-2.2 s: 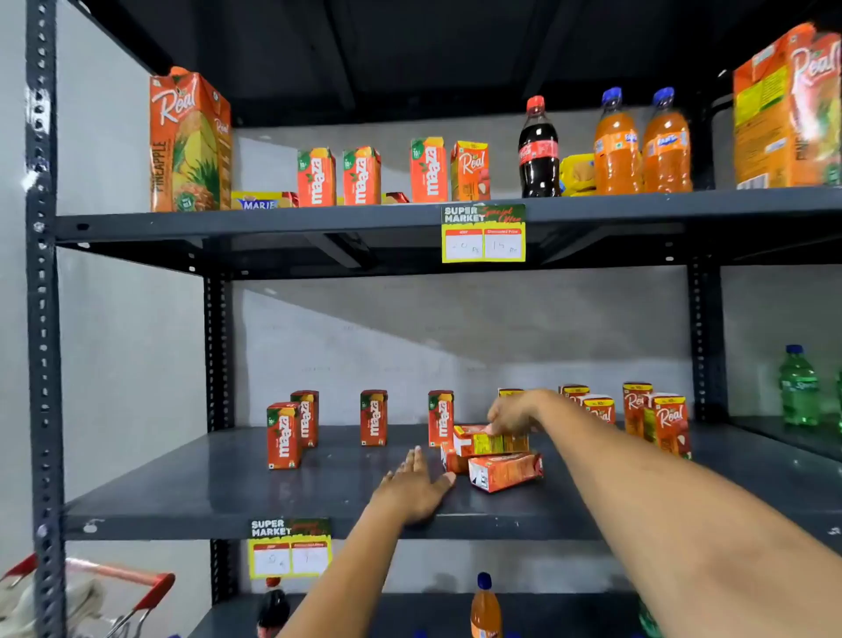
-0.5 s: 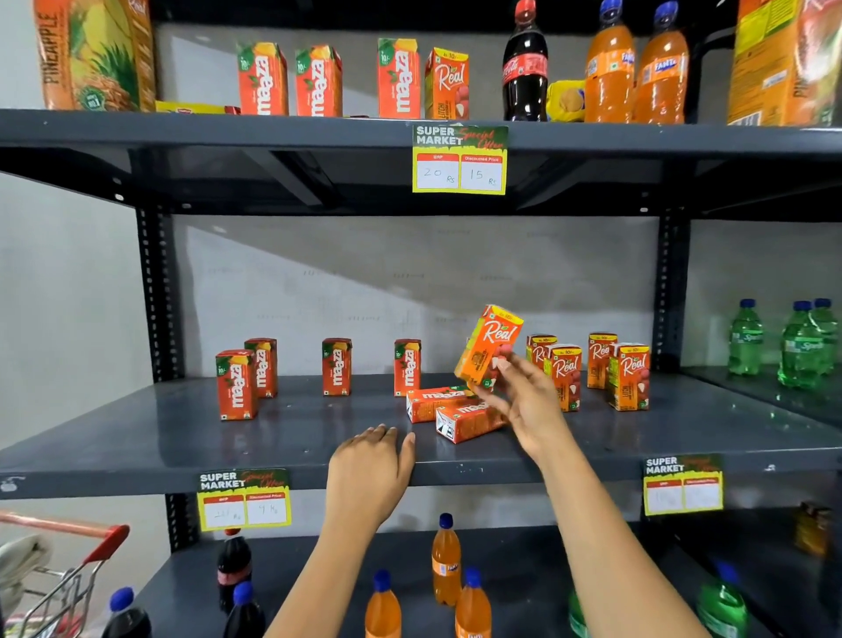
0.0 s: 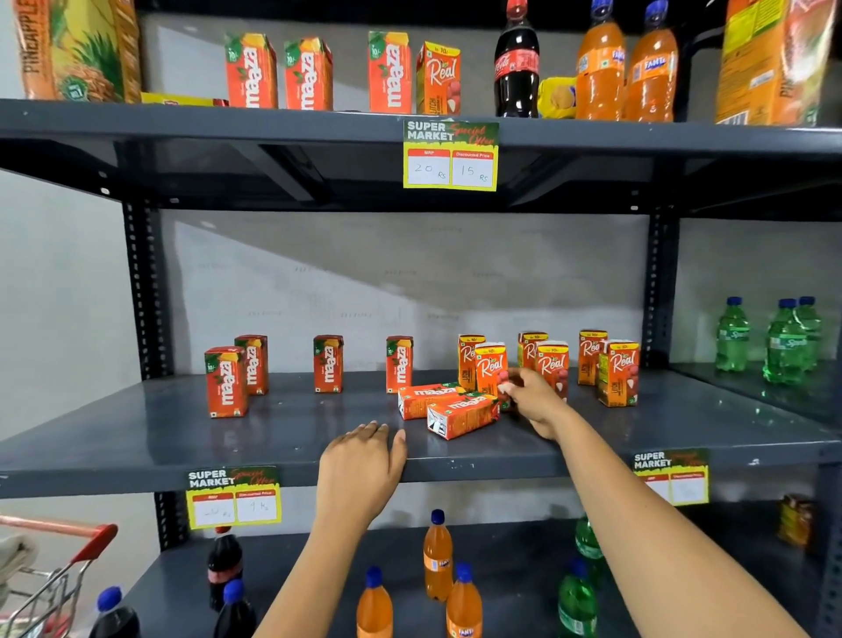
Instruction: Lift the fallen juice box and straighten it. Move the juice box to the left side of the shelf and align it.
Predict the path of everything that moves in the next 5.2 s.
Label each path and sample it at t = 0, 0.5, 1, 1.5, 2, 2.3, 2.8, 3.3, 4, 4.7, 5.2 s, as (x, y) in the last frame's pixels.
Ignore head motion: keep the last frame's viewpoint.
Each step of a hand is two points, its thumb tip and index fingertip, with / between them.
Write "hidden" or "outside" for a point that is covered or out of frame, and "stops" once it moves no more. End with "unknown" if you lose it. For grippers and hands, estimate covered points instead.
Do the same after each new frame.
small Real juice box: (489, 371) (480, 372) (470, 370) stops
red Maaza juice box: (463, 416) (463, 416) (456, 411) (435, 369) (425, 374) (357, 355) (284, 379) (311, 380) stops
red Maaza juice box: (429, 400) (429, 400) (429, 400) (429, 400) (429, 400) (429, 400) (429, 400) (429, 400) (395, 405) (393, 386) (423, 358)
left hand: (399, 431)/(386, 450) (399, 431)/(386, 451) (400, 431)/(387, 452) (398, 431)/(389, 450) (399, 430)/(390, 446) (347, 430)/(338, 460) (340, 442)/(336, 452) (365, 449)/(363, 464) (388, 438)/(380, 461) (389, 415)/(386, 421) (395, 501)/(393, 453)
right hand: (504, 386)/(497, 379) (499, 389)/(491, 383) (434, 425)/(495, 371) (424, 405)/(463, 326) (417, 415)/(454, 335) (361, 396)/(384, 314) (332, 409)/(305, 341) (385, 398)/(369, 338) (445, 396)/(405, 374) (416, 387)/(420, 374) (444, 369)/(444, 357)

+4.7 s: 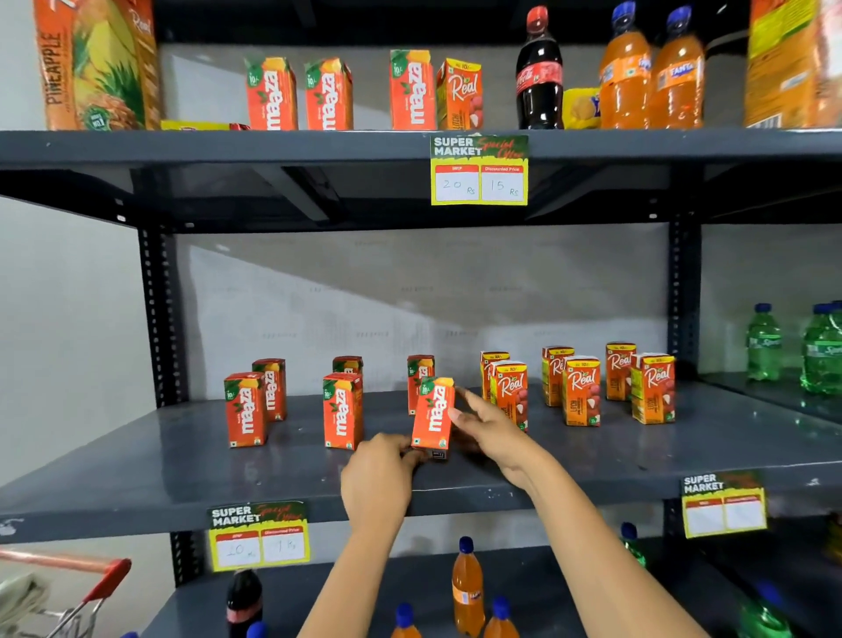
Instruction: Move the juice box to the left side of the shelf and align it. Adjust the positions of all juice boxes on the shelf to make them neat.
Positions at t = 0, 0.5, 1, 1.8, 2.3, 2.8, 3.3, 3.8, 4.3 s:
red Maaza juice box: (433, 416) (471, 386) (446, 382) (428, 395) (422, 400) (416, 398) (422, 400) stops
left hand: (418, 441)/(415, 447) (428, 534)/(422, 482) (426, 535)/(421, 483) (365, 438)/(317, 426) (360, 436)/(322, 428) (360, 430)/(315, 424) (357, 432)/(320, 427) (359, 435)/(320, 428) (459, 450)/(430, 449)
right hand: (445, 410)/(446, 396) (475, 392)/(474, 378) (455, 389)/(452, 378) (404, 424)/(451, 407) (408, 429)/(442, 418) (401, 427)/(439, 417) (405, 430)/(445, 418) (403, 431)/(442, 419) (494, 445)/(515, 456)

